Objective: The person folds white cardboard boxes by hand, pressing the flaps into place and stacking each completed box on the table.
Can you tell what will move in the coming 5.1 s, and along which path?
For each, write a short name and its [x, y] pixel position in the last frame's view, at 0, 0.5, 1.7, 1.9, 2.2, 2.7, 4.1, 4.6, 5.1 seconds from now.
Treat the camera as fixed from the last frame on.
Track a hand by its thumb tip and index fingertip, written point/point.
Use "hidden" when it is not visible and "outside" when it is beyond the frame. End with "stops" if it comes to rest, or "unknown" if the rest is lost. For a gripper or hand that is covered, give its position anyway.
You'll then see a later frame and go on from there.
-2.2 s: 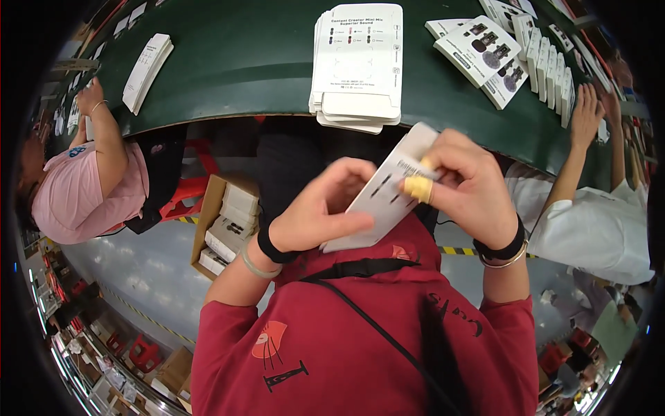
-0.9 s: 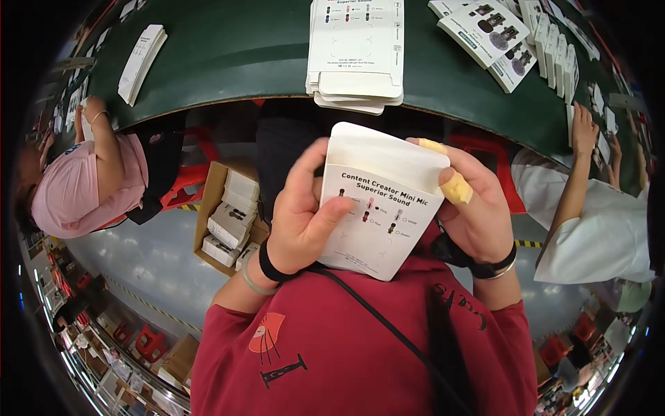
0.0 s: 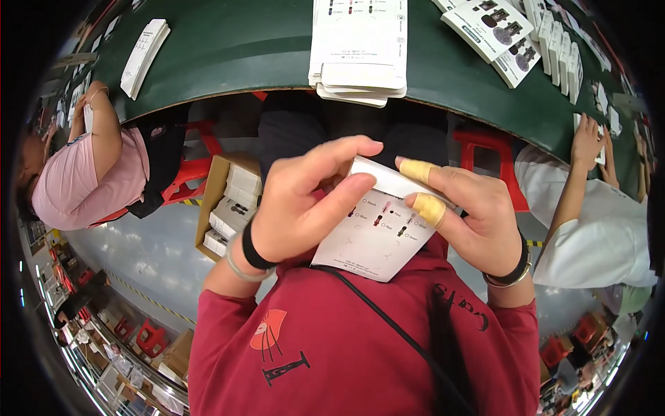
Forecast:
white cardboard microphone box: [374, 227] [382, 232] [369, 225] [380, 222] [533, 38] [501, 18] [508, 23] stops
white cardboard microphone box: [361, 35] [361, 35] [361, 35] [361, 35] [361, 35] [363, 31] [377, 170] [385, 196] [386, 207]
left hand: [364, 185]/[364, 131] [373, 177]/[376, 174] [376, 185]/[345, 177] [383, 160]/[359, 156] [325, 30]/[295, 11] [335, 30]/[312, 25] [344, 218]/[398, 166] [365, 218]/[376, 186] [360, 192]/[359, 151]
right hand: [419, 198]/[404, 169] [427, 197]/[411, 175] [417, 208]/[414, 194] [433, 212]/[426, 188] [572, 82]/[584, 64] [505, 52]/[504, 34] [428, 181]/[446, 160] [430, 195]/[434, 178] [448, 162]/[419, 135]

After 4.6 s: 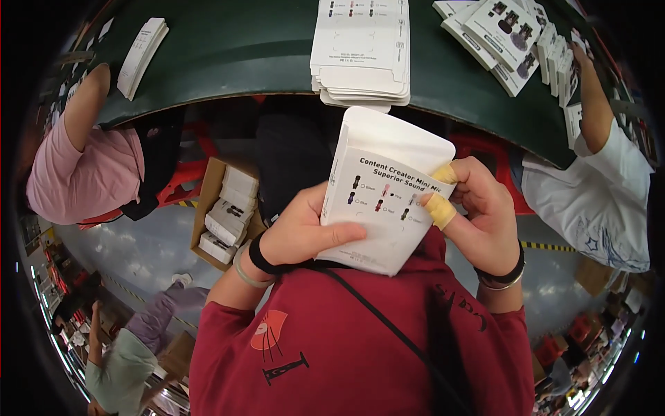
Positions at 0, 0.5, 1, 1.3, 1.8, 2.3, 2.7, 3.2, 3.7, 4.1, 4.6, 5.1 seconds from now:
white cardboard microphone box: [382, 203] [385, 213] [379, 218] [374, 224] [344, 214] [287, 197] [317, 221] [515, 70] [508, 21] [504, 17] stops
white cardboard microphone box: [361, 35] [361, 35] [361, 35] [361, 35] [361, 35] [361, 35] [361, 35] [361, 35] [365, 31] [382, 37] [339, 149] [326, 206]
left hand: [362, 224]/[373, 192] [358, 199]/[357, 157] [354, 199]/[344, 147] [357, 184]/[361, 141] [337, 167]/[333, 165] [302, 153]/[293, 150] [317, 166]/[297, 174] [318, 46]/[306, 23] [329, 35]/[312, 27] [324, 46]/[317, 54] [313, 184]/[320, 146] [295, 259]/[355, 198]
right hand: [427, 202]/[431, 184] [445, 170]/[416, 142] [423, 205]/[407, 176] [414, 206]/[400, 179] [384, 180]/[370, 166] [332, 172]/[325, 155] [363, 216]/[365, 189] [564, 137]/[577, 102] [506, 58]/[510, 39] [412, 51]/[425, 17] [370, 141]/[396, 116] [382, 210]/[392, 191]

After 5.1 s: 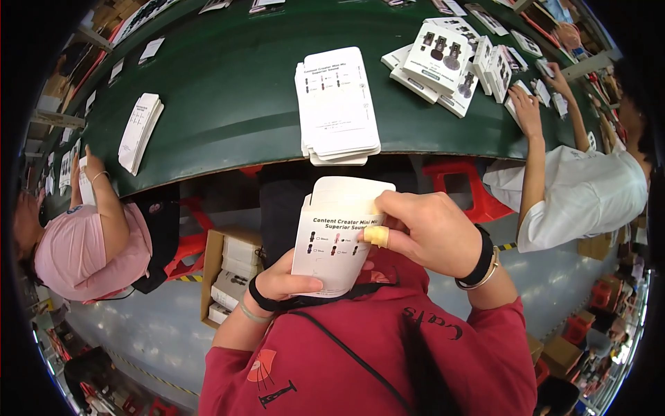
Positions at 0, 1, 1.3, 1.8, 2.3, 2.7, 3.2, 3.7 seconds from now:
white cardboard microphone box: [338, 241] [344, 258] [342, 259] [335, 272] [339, 265] [341, 259] [349, 239] [499, 87]
left hand: [322, 287]/[358, 232] [322, 247]/[308, 208] [325, 249]/[307, 211] [324, 241]/[328, 216] [329, 237]/[328, 231] [326, 223]/[321, 221] [321, 196]/[320, 195] [323, 116]/[308, 101]
right hand: [381, 235]/[385, 219] [374, 217]/[351, 197] [379, 241]/[363, 223] [367, 245]/[353, 227] [369, 236]/[362, 221] [367, 232]/[369, 218] [390, 246]/[380, 224] [507, 113]/[519, 99]

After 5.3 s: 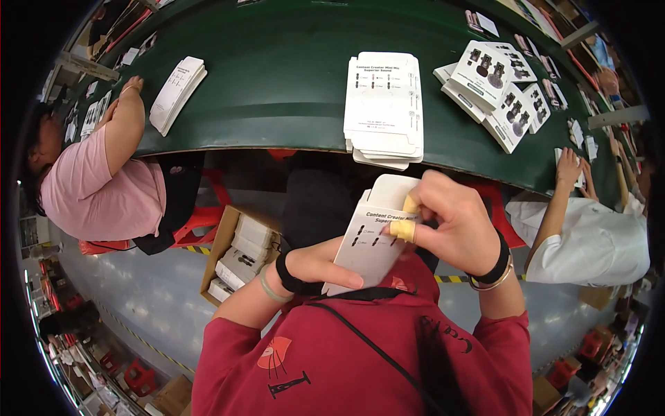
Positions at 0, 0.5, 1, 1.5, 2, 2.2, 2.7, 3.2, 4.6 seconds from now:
white cardboard microphone box: [372, 237] [375, 239] [371, 249] [381, 255] [374, 260] [371, 264] [372, 260] [382, 261] [514, 115]
white cardboard microphone box: [384, 102] [384, 102] [384, 102] [384, 102] [384, 102] [384, 102] [384, 102] [384, 102] [370, 92]
left hand: [360, 280]/[395, 235] [354, 279]/[393, 239] [354, 262]/[362, 230] [357, 240]/[355, 200] [362, 234]/[358, 191] [356, 227]/[366, 213] [369, 212]/[365, 211] [372, 224]/[359, 226] [343, 93]/[338, 94]
right hand: [399, 227]/[420, 212] [408, 246]/[424, 231] [408, 248]/[420, 234] [423, 217]/[405, 190] [405, 248]/[390, 222] [403, 243]/[389, 223] [403, 230]/[388, 218] [408, 246]/[403, 232] [478, 187]/[467, 190]

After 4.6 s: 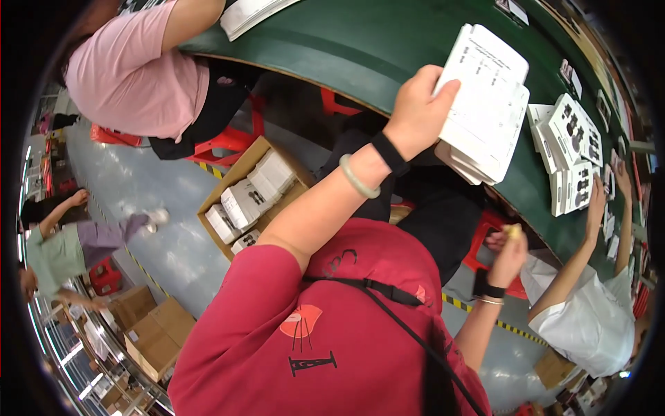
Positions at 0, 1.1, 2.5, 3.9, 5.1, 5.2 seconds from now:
white cardboard microphone box: [483, 99] [446, 116] [392, 195] [390, 221] [408, 228] [418, 228]
left hand: [456, 85]/[448, 82] [410, 110]/[416, 113] [352, 232]/[404, 211] [392, 184]/[407, 145] [412, 177]/[397, 178] [421, 173]/[408, 174]
right hand: [515, 229]/[504, 226] [432, 263]/[435, 262] [423, 208]/[435, 198] [424, 218]/[421, 188] [436, 236]/[439, 220] [450, 239]/[451, 224]

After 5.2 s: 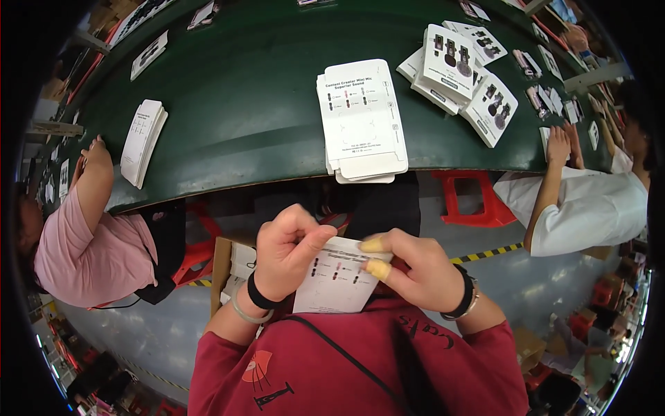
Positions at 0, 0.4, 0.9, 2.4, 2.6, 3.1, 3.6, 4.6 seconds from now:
white cardboard microphone box: [339, 276] [518, 100] [494, 94] [485, 121] stops
white cardboard microphone box: [363, 116] [363, 116] [358, 112] [323, 254] [323, 251] [314, 255] [325, 275] [328, 280]
left hand: [321, 226]/[313, 233] [335, 139]/[304, 115] [321, 122]/[319, 123] [308, 294]/[347, 244] [314, 289]/[338, 248] [296, 250]/[293, 221] [304, 262]/[286, 219] [312, 236]/[306, 233]
right hand: [371, 266]/[366, 252] [542, 136]/[549, 119] [473, 113]/[478, 93] [363, 252]/[378, 240] [350, 251]/[358, 234] [349, 241]/[345, 216] [346, 233]/[322, 205] [348, 244]/[332, 236]

